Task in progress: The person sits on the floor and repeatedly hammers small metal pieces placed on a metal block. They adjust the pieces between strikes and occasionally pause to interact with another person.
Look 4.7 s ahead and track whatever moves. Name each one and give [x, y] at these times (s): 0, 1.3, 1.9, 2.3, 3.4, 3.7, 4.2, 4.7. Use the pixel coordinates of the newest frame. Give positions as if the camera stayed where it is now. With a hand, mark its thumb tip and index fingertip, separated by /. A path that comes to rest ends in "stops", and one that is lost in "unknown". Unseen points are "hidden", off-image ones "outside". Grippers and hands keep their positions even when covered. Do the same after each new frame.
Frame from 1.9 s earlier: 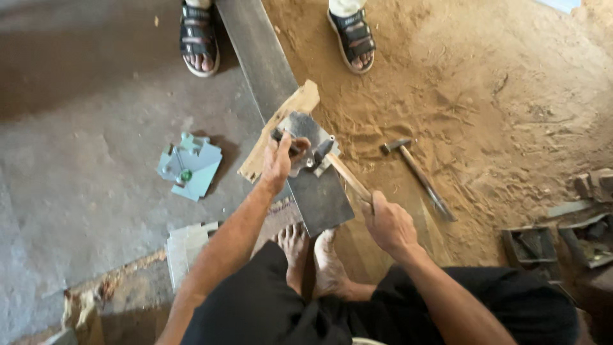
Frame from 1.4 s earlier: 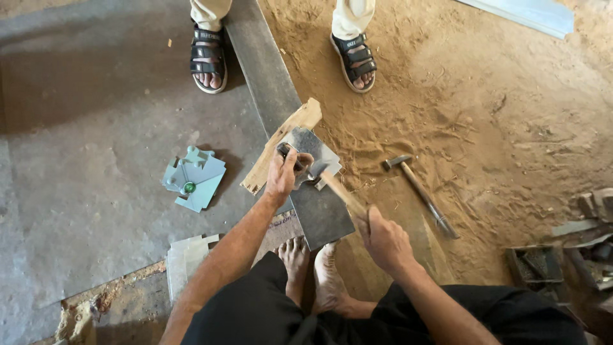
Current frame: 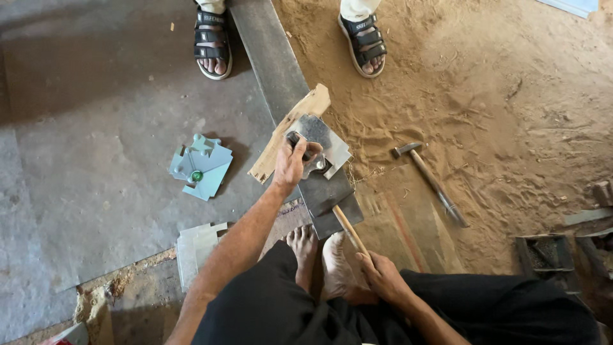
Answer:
hammer with light wooden handle: [349, 228] [358, 244] [358, 244] [358, 244] [358, 244] [367, 220] [362, 171] [365, 169]
dark metal punch: [298, 144] [298, 143] [291, 168] [272, 153] [316, 158] stops
notched silver metal plate: [322, 144] [322, 146] [320, 139] [320, 135] [321, 130] stops
left hand: [304, 135]/[317, 145] [302, 137]/[305, 141] [290, 178]/[299, 164] [280, 145]/[284, 149] [324, 165]/[323, 159] stops
right hand: [360, 255]/[362, 269] [379, 219]/[378, 221] [347, 167]/[350, 156] [347, 157]/[351, 143] [369, 205]/[380, 211] [379, 256]/[391, 259] [384, 206]/[395, 210] [386, 204]/[397, 210]

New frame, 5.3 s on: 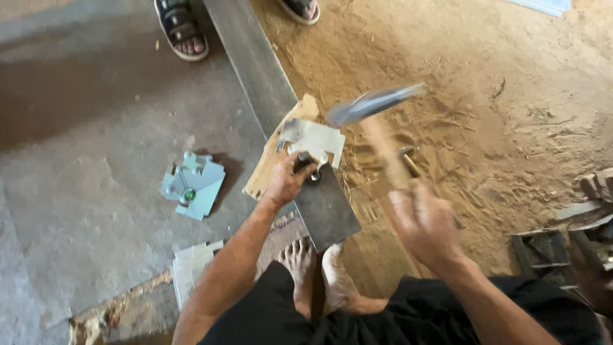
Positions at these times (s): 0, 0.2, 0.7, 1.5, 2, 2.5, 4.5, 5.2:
hammer with light wooden handle: [387, 149] [453, 175] [352, 191] [343, 222] [350, 246] stops
dark metal punch: [305, 161] [314, 171] [310, 174] [294, 164] [306, 171] [199, 197] hidden [289, 180]
notched silver metal plate: [312, 141] [312, 141] [312, 141] [314, 145] [319, 143] [227, 167] [198, 189] [198, 189]
pair of notched silver metal plates: [193, 267] [193, 267] [193, 267] [193, 267] [193, 267] [193, 267] hidden [331, 190]
left hand: [317, 166]/[315, 160] [319, 179]/[317, 169] [320, 177]/[316, 167] [304, 162]/[308, 158] [324, 161]/[319, 175] [219, 183]/[221, 184] [225, 177]/[215, 166] [307, 176]/[308, 172]
right hand: [401, 202]/[406, 200] [391, 215]/[390, 216] [371, 221]/[382, 217] [364, 259]/[366, 262] [349, 146]/[346, 144] [299, 202]/[285, 180] [356, 220]/[359, 219] [447, 202]/[439, 199]

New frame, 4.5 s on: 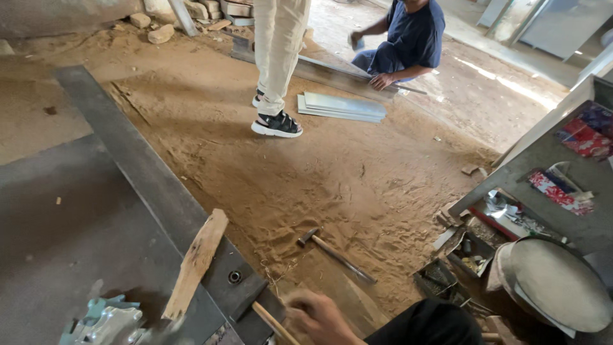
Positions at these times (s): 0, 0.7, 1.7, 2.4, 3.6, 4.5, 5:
dark metal punch: hidden [213, 293] [225, 315] [211, 337] hidden hidden hidden
pair of notched silver metal plates: hidden [257, 287] [261, 276] [248, 293] [202, 281] [220, 294] [229, 265]
left hand: [141, 316]/[128, 307] [232, 283]/[233, 279] [236, 295]/[234, 291] [222, 321]/[219, 314] [198, 293]/[184, 285] [217, 293]/[214, 285] [208, 330]/[176, 300]
right hand: [288, 311]/[292, 309] [356, 264]/[351, 264] [281, 273]/[279, 271] [267, 290]/[260, 270] [232, 303]/[233, 300] [257, 287]/[253, 279] [261, 259]/[259, 261]

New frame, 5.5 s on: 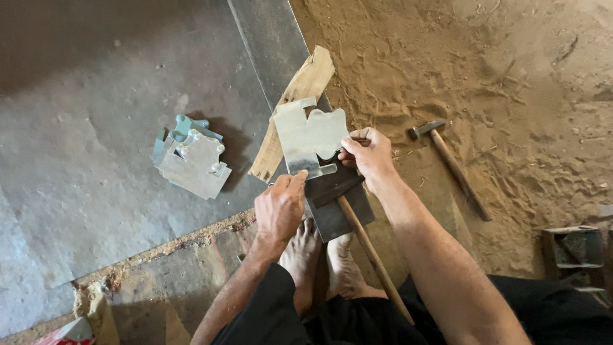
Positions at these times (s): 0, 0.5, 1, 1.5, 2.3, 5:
hammer with light wooden handle: [364, 240] [364, 240] [364, 240] [364, 240] [362, 211] hidden
dark metal punch: hidden hidden [297, 136] [308, 132] [316, 140] [315, 131]
left hand: [301, 186]/[303, 171] [303, 188]/[303, 174] [301, 151]/[297, 126] [320, 143]/[318, 131] [327, 147]/[320, 140] [320, 141]/[319, 131]
right hand: [343, 139]/[348, 137] [346, 138]/[347, 135] [345, 138]/[346, 135] [344, 139]/[345, 137] [375, 252]/[376, 249] unknown

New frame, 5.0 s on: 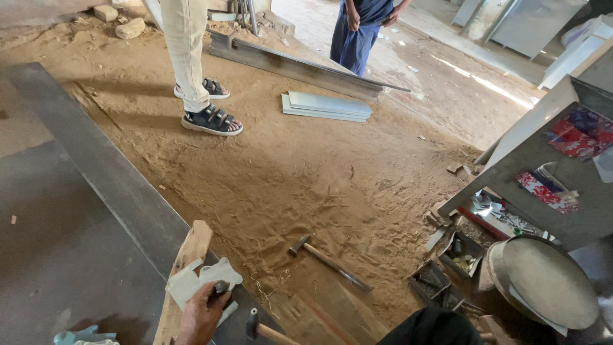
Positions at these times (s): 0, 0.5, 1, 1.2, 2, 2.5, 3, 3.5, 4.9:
hammer with light wooden handle: hidden hidden [294, 334] [299, 330] [321, 268] [387, 266] [403, 256] [401, 256] hidden
dark metal punch: [219, 288] [221, 288] [222, 288] [215, 285] [232, 287] [232, 288] [229, 288] [227, 286] [215, 285]
left hand: [227, 295]/[223, 287] [228, 295]/[224, 285] [231, 292]/[225, 288] [228, 284]/[223, 281] [242, 291]/[236, 284] [242, 292]/[235, 286] [240, 292]/[234, 285] [237, 292]/[234, 286] [233, 282]/[230, 279]

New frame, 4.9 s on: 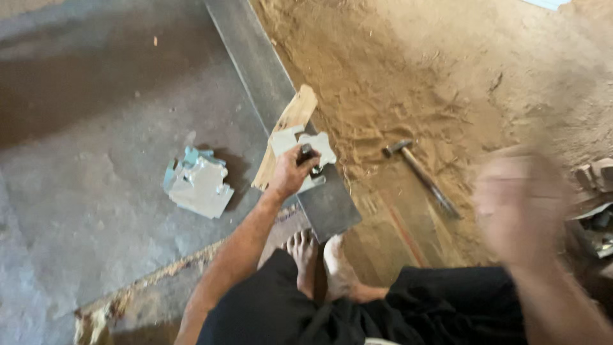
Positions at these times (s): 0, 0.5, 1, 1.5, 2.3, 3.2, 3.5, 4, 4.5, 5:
hammer with light wooden handle: hidden [388, 170] [352, 193] [385, 228] [388, 189] [388, 189] [388, 189] [388, 189] [388, 189] [381, 223]
dark metal punch: [306, 153] [284, 145] [291, 147] [300, 142] hidden hidden [267, 139] [304, 150] [307, 165] [312, 166]
pair of notched silver metal plates: [302, 151] [305, 154] [305, 154] [294, 157] [283, 155] [287, 158] [294, 166] [292, 160] [289, 157] [287, 157]
left hand: [322, 157]/[320, 153] [295, 140]/[301, 138] [302, 143]/[310, 149] [324, 173]/[321, 146] [308, 179]/[314, 150] [312, 185]/[319, 148] [272, 122]/[280, 132] [310, 162]/[312, 149] [314, 172]/[311, 167] [317, 173]/[317, 162]
right hand: [481, 176]/[462, 181] [393, 208]/[403, 209] [376, 226]/[388, 229] [387, 254]/[397, 261] [328, 170]/[326, 159] [319, 163]/[316, 161] [319, 162]/[318, 165] [322, 165]/[321, 167] [324, 159]/[324, 162] [378, 247]/[386, 251]

